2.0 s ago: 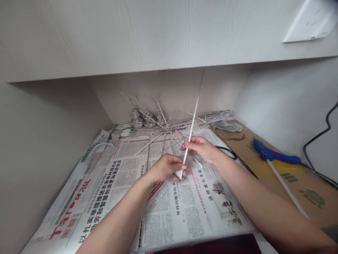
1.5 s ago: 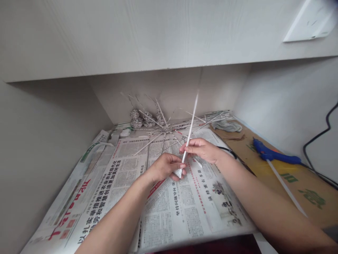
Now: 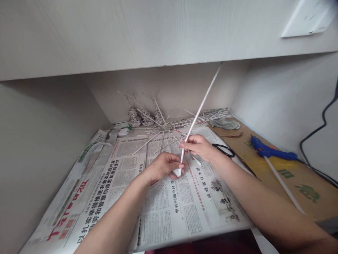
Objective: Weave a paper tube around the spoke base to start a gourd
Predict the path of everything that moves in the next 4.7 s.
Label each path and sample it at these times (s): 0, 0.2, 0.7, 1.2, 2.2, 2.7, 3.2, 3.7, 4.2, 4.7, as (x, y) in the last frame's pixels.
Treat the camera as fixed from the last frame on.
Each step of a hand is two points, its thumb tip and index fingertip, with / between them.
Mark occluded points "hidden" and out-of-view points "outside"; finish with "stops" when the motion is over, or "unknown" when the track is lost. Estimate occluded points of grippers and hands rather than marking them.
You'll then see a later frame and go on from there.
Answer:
rolled newspaper tube: (194, 121) (185, 121) (188, 123) (187, 121) (188, 121) (187, 121) (186, 121) (189, 121) (190, 120) (194, 119)
left hand: (185, 166)/(186, 170) (185, 167)/(187, 170) (185, 169)/(187, 172) (185, 169)/(188, 171) (186, 170)/(186, 172) (185, 170)/(187, 171) (185, 170)/(186, 171) (185, 171)/(186, 170) (183, 169)/(185, 168) (176, 164)/(180, 160)
right hand: (182, 145)/(181, 145) (183, 147)/(179, 146) (182, 148)/(180, 149) (181, 152)/(179, 151) (180, 154)/(181, 153) (180, 154)/(178, 153) (180, 154)/(179, 153) (179, 153)/(180, 153) (179, 153)/(180, 152) (176, 149)/(179, 151)

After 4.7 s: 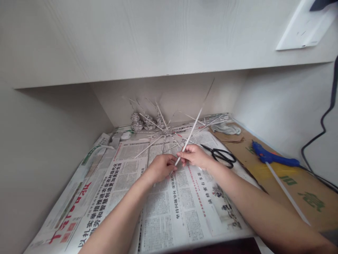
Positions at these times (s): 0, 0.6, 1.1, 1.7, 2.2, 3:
rolled newspaper tube: (195, 124) (200, 139) (192, 138) (236, 245) (257, 246) (213, 212)
left hand: (177, 169)/(181, 165) (158, 160)/(163, 160) (141, 179)/(147, 170) (142, 219)/(154, 204) (151, 178)/(158, 173) (177, 157)/(178, 157)
right hand: (177, 154)/(180, 155) (173, 149)/(171, 158) (154, 172)/(153, 172) (151, 220)/(149, 220) (183, 191)/(180, 184) (198, 186)/(192, 193)

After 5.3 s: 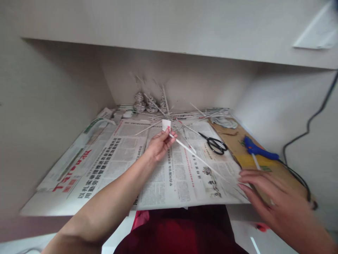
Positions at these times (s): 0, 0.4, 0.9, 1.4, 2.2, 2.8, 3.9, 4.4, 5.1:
rolled newspaper tube: (209, 166) (222, 181) (217, 181) (213, 178) (211, 185) (212, 184) (202, 172) (202, 173) (210, 185)
left hand: (169, 131)/(171, 130) (166, 129)/(169, 129) (166, 129)/(168, 129) (165, 128)/(168, 129) (165, 128)/(168, 129) (170, 131)/(172, 133) (174, 136)/(176, 137) (174, 136)/(176, 137) (165, 127)/(168, 129)
right hand: (246, 197)/(241, 184) (242, 197)/(239, 209) (235, 200)/(235, 214) (229, 198)/(232, 209) (226, 194)/(230, 217) (199, 170)/(198, 177) (189, 160)/(191, 163) (194, 165)/(197, 167) (225, 194)/(229, 216)

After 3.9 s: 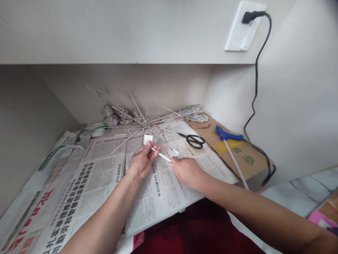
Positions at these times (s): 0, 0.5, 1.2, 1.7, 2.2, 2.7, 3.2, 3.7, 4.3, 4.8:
rolled newspaper tube: (185, 171) (185, 172) (192, 182) (191, 177) (189, 174) (187, 175) (193, 180) (190, 182) (184, 177) (185, 177)
left hand: (151, 144)/(153, 144) (151, 144)/(153, 144) (139, 138)/(143, 138) (134, 137)/(138, 138) (134, 137)/(138, 138) (134, 137)/(138, 137) (133, 137)/(137, 137) (136, 138)/(140, 138) stops
right hand: (170, 164)/(174, 165) (176, 167)/(180, 167) (206, 186)/(214, 205) (215, 191)/(224, 210) (204, 181)/(208, 195) (191, 181)/(195, 184) (204, 158)/(207, 162) (221, 141)/(225, 133) (181, 187)/(182, 180) (187, 176)/(184, 188)

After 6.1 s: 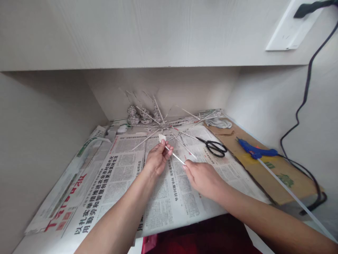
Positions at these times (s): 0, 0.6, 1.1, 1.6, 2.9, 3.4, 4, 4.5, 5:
rolled newspaper tube: (201, 177) (198, 185) (201, 185) (204, 188) (206, 184) (208, 184) (206, 186) (207, 183) (204, 180)
left hand: (164, 141)/(168, 143) (167, 142)/(170, 143) (167, 142)/(170, 143) (163, 140)/(167, 142) (157, 137)/(160, 139) stops
right hand: (186, 168)/(188, 171) (178, 161)/(177, 169) (181, 158)/(177, 169) (188, 168)/(184, 179) (209, 191)/(207, 191) (216, 197)/(211, 188) (206, 191)/(206, 196) (206, 178)/(211, 192) (199, 174)/(198, 186)

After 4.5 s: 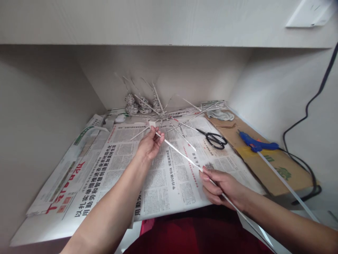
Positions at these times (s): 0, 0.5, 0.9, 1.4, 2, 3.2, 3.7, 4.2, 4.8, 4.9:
rolled newspaper tube: (205, 174) (202, 171) (202, 177) (201, 178) (202, 176) (198, 175) (200, 176) (196, 173) (194, 170) (194, 169)
left hand: (153, 128)/(158, 128) (154, 128)/(159, 129) (157, 129)/(161, 130) (159, 130)/(164, 131) stops
right hand: (204, 169)/(208, 182) (197, 165)/(196, 176) (193, 164)/(192, 176) (190, 161)/(189, 174) (191, 156)/(188, 169) (180, 155)/(183, 163) (183, 152)/(185, 162) (178, 149)/(180, 159) (172, 142)/(173, 152) (167, 142)/(170, 150)

